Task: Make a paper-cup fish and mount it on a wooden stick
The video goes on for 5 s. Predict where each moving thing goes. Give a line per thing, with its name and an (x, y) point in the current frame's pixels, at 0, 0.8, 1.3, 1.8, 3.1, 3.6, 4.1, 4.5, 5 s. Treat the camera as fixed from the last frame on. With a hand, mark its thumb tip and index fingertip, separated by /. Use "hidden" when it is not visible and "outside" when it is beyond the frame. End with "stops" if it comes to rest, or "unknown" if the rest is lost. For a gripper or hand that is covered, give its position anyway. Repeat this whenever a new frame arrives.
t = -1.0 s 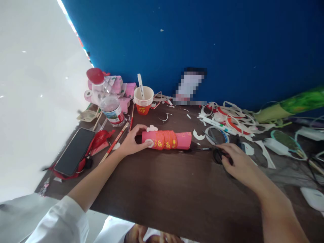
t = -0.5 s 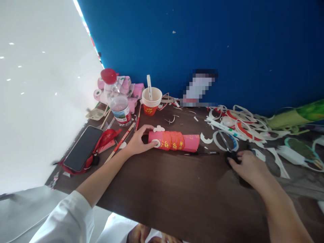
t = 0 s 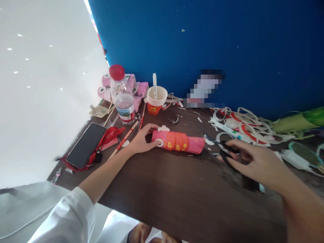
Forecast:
pink and red paper-cup fish: (178, 142) (177, 142) (176, 142) (176, 142) (174, 142) (171, 128) (179, 129) (185, 135) (170, 134)
black-handled scissors: (221, 147) (195, 137) hidden hidden (192, 139) (200, 138) (188, 139) (210, 153) (215, 158)
left hand: (161, 142)/(159, 129) (161, 142)/(159, 129) (161, 142)/(159, 129) (161, 141)/(159, 129) (160, 141)/(159, 129) (160, 135)/(152, 125) (173, 160)/(173, 154) (177, 147)/(161, 128) (179, 143)/(169, 133)
right hand: (220, 156)/(226, 150) (201, 141)/(205, 141) unknown

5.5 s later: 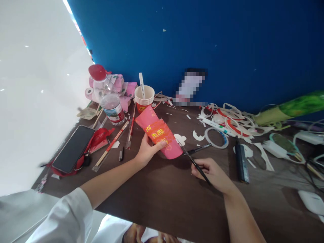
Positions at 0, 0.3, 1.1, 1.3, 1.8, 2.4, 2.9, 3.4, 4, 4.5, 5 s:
pink and red paper-cup fish: (159, 133) (160, 133) (159, 133) (159, 133) (158, 132) (157, 132) (154, 130) (153, 130) (163, 136) (168, 140) (168, 139)
black-handled scissors: (191, 159) (189, 158) (189, 157) (189, 157) (189, 157) (211, 146) (205, 143) (203, 140) (209, 134) (205, 125) (189, 126)
left hand: (166, 142)/(157, 132) (167, 142)/(159, 132) (168, 143)/(159, 132) (167, 142)/(158, 132) (167, 142)/(158, 132) (166, 141)/(156, 130) (166, 139)/(155, 129) (166, 140)/(153, 127) (164, 142)/(163, 134) (154, 129)/(170, 145) (155, 129)/(166, 147)
right hand: (186, 172)/(197, 175) (184, 173)/(194, 174) (184, 171)/(196, 174) (183, 169)/(196, 174) (184, 169)/(196, 173) (193, 149)/(196, 154) (179, 142)/(187, 145) (177, 141)/(184, 142) (188, 134)/(190, 130) (184, 129)/(188, 126) unknown

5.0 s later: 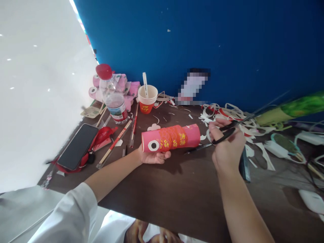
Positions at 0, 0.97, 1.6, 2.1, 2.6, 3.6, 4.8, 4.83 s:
pink and red paper-cup fish: (171, 138) (169, 146) (171, 140) (171, 139) (171, 139) (174, 137) (177, 140) (177, 140)
black-handled scissors: (192, 125) (158, 126) (204, 113) (221, 137) (218, 131) (225, 136) stops
left hand: (159, 128)/(170, 146) (166, 137)/(169, 149) (160, 129)/(172, 143) (160, 130)/(170, 142) (162, 133)/(170, 144) (144, 120)/(162, 123) (173, 154)/(176, 125) (173, 152)/(176, 126)

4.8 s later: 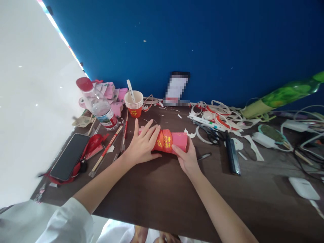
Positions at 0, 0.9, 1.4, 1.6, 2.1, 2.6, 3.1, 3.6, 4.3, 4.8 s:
pink and red paper-cup fish: (163, 140) (163, 142) (155, 139) (156, 140) (153, 132) (150, 134) stops
wooden chopstick: (125, 129) (125, 129) (125, 129) (125, 129) (125, 129) (126, 126) (124, 134) (167, 156) (192, 146) (188, 145)
clear and red chopstick wrapper: (125, 134) (125, 134) (125, 134) (125, 134) (125, 134) (125, 131) (122, 141) (156, 162) (89, 143) (98, 144)
stack of red paper cups: (134, 105) (134, 105) (134, 105) (134, 105) (134, 105) (134, 105) (134, 105) (134, 105) (134, 105) (181, 119)
left hand: (162, 153)/(161, 127) (154, 145)/(163, 135) (152, 146)/(155, 127) (158, 148)/(158, 126) (155, 140)/(155, 121) (123, 142)/(119, 142) (114, 159)/(114, 159) (133, 174)/(135, 178) (88, 150)/(86, 139) (188, 128)/(188, 111)
right hand: (172, 144)/(179, 134) (172, 146)/(178, 135) (182, 142)/(186, 133) (173, 144)/(180, 134) (175, 144)/(182, 135) (178, 144)/(183, 136) (173, 148)/(170, 146) (182, 141)/(174, 144) (201, 132)/(196, 132) (196, 134)/(194, 133)

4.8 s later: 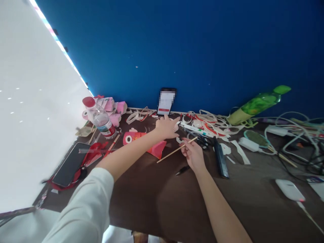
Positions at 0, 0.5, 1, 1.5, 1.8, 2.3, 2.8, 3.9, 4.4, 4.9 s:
pink and red paper-cup fish: (141, 139) (141, 139) (141, 139) (144, 142) (146, 143) (157, 146) (158, 146) (158, 148) (157, 149) (158, 146)
stack of red paper cups: (173, 127) (156, 117) (141, 114) stops
white pen: hidden hidden (133, 107) (145, 109) stops
left hand: (177, 135)/(177, 120) (161, 124)/(155, 120) (141, 121)/(137, 108) (144, 149)/(143, 126) (143, 151)/(148, 132) (150, 149)/(160, 140) (154, 148)/(161, 138) (154, 149)/(161, 138) (153, 147)/(161, 137) (151, 144)/(145, 123)
right hand: (183, 140)/(183, 139) (183, 141)/(183, 140) (181, 140)/(185, 137) (161, 148)/(161, 148) (157, 152)/(159, 151) (164, 148)/(164, 145) (160, 154)/(161, 145) (163, 152)/(164, 146) (162, 152)/(164, 147) (168, 148)/(168, 142)

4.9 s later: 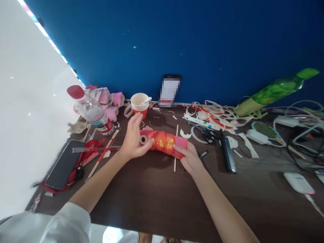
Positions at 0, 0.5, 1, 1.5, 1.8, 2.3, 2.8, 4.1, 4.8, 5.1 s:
pink and red paper-cup fish: (163, 142) (166, 141) (164, 141) (160, 141) (159, 141) (158, 139) (159, 137) (150, 133) stops
left hand: (153, 140)/(146, 116) (149, 139)/(147, 129) (151, 149)/(147, 130) (150, 148)/(146, 130) (149, 149)/(146, 130) (149, 147)/(145, 129) (147, 150)/(144, 122) (143, 140)/(142, 120) stops
right hand: (173, 144)/(172, 137) (176, 143)/(176, 135) (175, 140)/(176, 135) (162, 151)/(165, 122) (163, 147)/(160, 124) (160, 149)/(161, 117) (169, 149)/(177, 126) (159, 145)/(167, 131) (158, 143)/(163, 133) (156, 141)/(161, 135)

